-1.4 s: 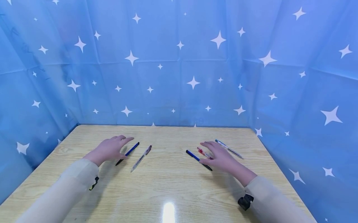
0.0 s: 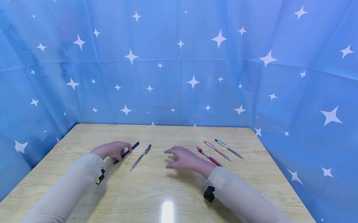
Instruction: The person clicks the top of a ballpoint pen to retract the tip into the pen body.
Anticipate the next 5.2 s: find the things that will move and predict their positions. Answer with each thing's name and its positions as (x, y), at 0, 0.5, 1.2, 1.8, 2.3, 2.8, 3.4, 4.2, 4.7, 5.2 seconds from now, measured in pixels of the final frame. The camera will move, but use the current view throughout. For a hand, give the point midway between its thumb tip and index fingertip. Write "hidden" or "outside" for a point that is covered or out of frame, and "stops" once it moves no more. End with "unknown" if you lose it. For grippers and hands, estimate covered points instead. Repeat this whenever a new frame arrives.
blue pen with black grip: (127, 152) (131, 152) (148, 152) (161, 146) (169, 144) (177, 141) (179, 141) (167, 143) (149, 144) (135, 147)
left hand: (130, 158) (133, 157) (150, 158) (163, 156) (173, 154) (181, 152) (183, 152) (171, 154) (153, 153) (138, 154)
right hand: (169, 160) (164, 154) (170, 144) (176, 137) (181, 129) (186, 125) (188, 126) (176, 131) (167, 141) (158, 153)

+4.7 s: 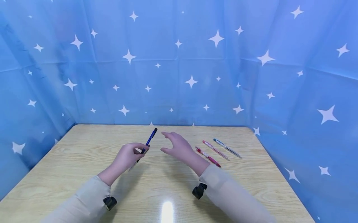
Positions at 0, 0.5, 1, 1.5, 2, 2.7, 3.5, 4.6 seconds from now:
blue pen with black grip: (147, 144) (133, 147) (126, 150) stops
clear pen with purple top: (137, 160) (137, 160) (137, 160) (137, 160) (137, 160) (142, 157) (150, 156) (175, 143)
left hand: (151, 153) (137, 154) (131, 157) (129, 159) (137, 156) (144, 165) (150, 163) (178, 153)
right hand: (165, 141) (156, 153) (153, 157) (148, 159) (153, 156) (155, 159) (168, 151) (185, 126)

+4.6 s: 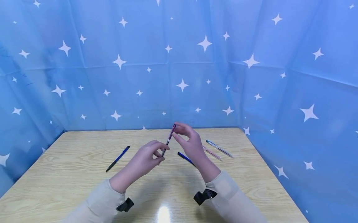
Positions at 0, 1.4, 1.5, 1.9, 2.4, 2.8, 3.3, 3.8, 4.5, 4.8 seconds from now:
clear pen with purple top: (167, 143) (171, 143) (170, 143) (163, 142) (145, 149) (137, 154) (131, 157) (132, 158) (135, 156) (135, 156)
left hand: (171, 156) (175, 155) (174, 155) (165, 155) (149, 159) (139, 163) (134, 164) (133, 165) (147, 161) (156, 161)
right hand: (178, 128) (180, 129) (180, 129) (172, 131) (161, 146) (159, 155) (159, 162) (161, 161) (179, 159) (188, 161)

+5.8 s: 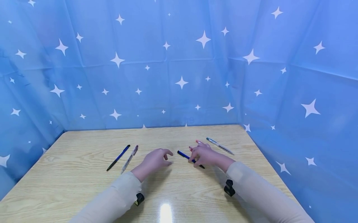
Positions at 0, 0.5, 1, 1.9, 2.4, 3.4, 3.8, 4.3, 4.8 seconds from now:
blue pen with black grip: (191, 159) (191, 162) (186, 156) (173, 139) (173, 136) (173, 138) (173, 139) (175, 139) (180, 146)
left hand: (176, 160) (176, 159) (174, 155) (173, 127) (176, 122) (175, 125) (175, 125) (176, 125) (173, 131)
right hand: (195, 164) (196, 165) (191, 159) (178, 143) (179, 142) (178, 145) (179, 145) (181, 145) (185, 150)

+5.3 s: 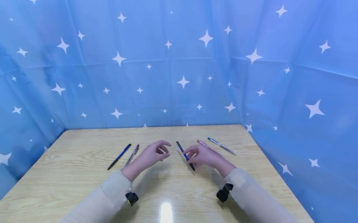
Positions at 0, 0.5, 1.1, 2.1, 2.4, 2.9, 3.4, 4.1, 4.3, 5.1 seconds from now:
red and clear pen: hidden hidden hidden (202, 156) (202, 158) (202, 161) (200, 160) (186, 149) (184, 146) (179, 137)
left hand: (175, 150) (172, 159) (173, 159) (190, 156) (191, 156) (193, 157) (189, 148) (186, 134) (185, 130) (182, 121)
right hand: (190, 158) (190, 163) (191, 164) (206, 160) (207, 162) (207, 165) (204, 162) (192, 153) (189, 150) (183, 146)

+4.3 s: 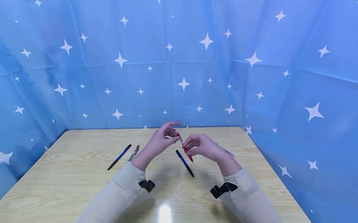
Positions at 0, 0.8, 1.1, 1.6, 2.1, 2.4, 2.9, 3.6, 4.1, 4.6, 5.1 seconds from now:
red and clear pen: (184, 147) (179, 138) (177, 138) (175, 139) (175, 140) (177, 143) (182, 143) (195, 153) (195, 158) stops
left hand: (185, 131) (182, 122) (180, 123) (179, 123) (178, 125) (178, 126) (183, 127) (185, 144) (183, 151) (181, 154) (185, 153)
right hand: (189, 151) (183, 147) (181, 148) (180, 148) (181, 149) (183, 150) (190, 152) (200, 159) (200, 165) (198, 167) (204, 159)

